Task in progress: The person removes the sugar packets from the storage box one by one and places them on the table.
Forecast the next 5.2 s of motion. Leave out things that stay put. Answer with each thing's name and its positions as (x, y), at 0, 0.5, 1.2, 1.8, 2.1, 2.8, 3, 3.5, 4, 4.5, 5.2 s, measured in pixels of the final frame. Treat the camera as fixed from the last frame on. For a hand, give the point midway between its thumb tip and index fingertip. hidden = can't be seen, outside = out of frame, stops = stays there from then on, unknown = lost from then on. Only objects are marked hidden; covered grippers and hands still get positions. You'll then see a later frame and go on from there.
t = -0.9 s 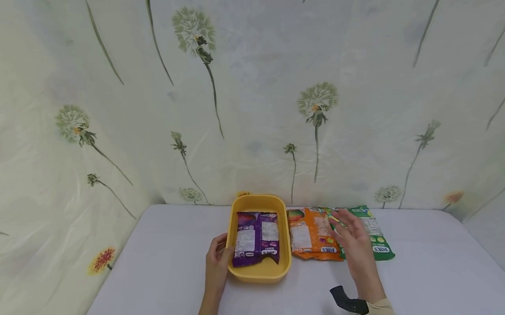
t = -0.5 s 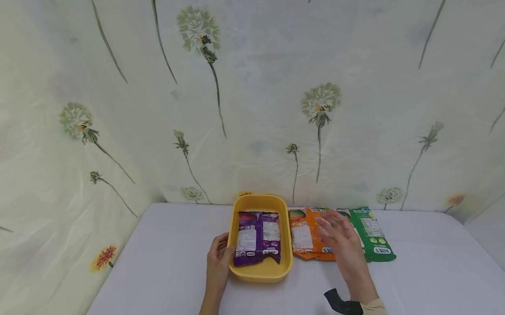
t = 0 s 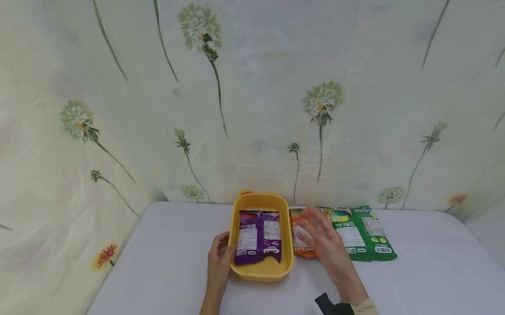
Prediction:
right hand: (316, 214) (307, 217) (286, 222) (280, 224) (279, 225) (277, 225) (276, 224) (273, 224) (271, 226) (271, 226) (276, 224)

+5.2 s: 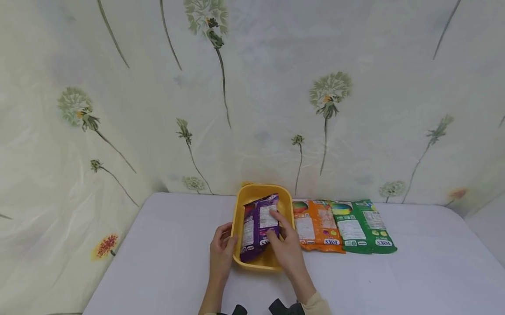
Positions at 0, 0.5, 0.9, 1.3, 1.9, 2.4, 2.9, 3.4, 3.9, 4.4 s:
purple candy packet: (259, 227) (263, 225) (266, 225) (270, 227) (279, 230) (289, 234) (294, 235) (296, 236) (300, 238) (310, 242)
right hand: (279, 217) (286, 216) (290, 217) (294, 219) (306, 221) (316, 227) (321, 229) (323, 231) (327, 233) (337, 237)

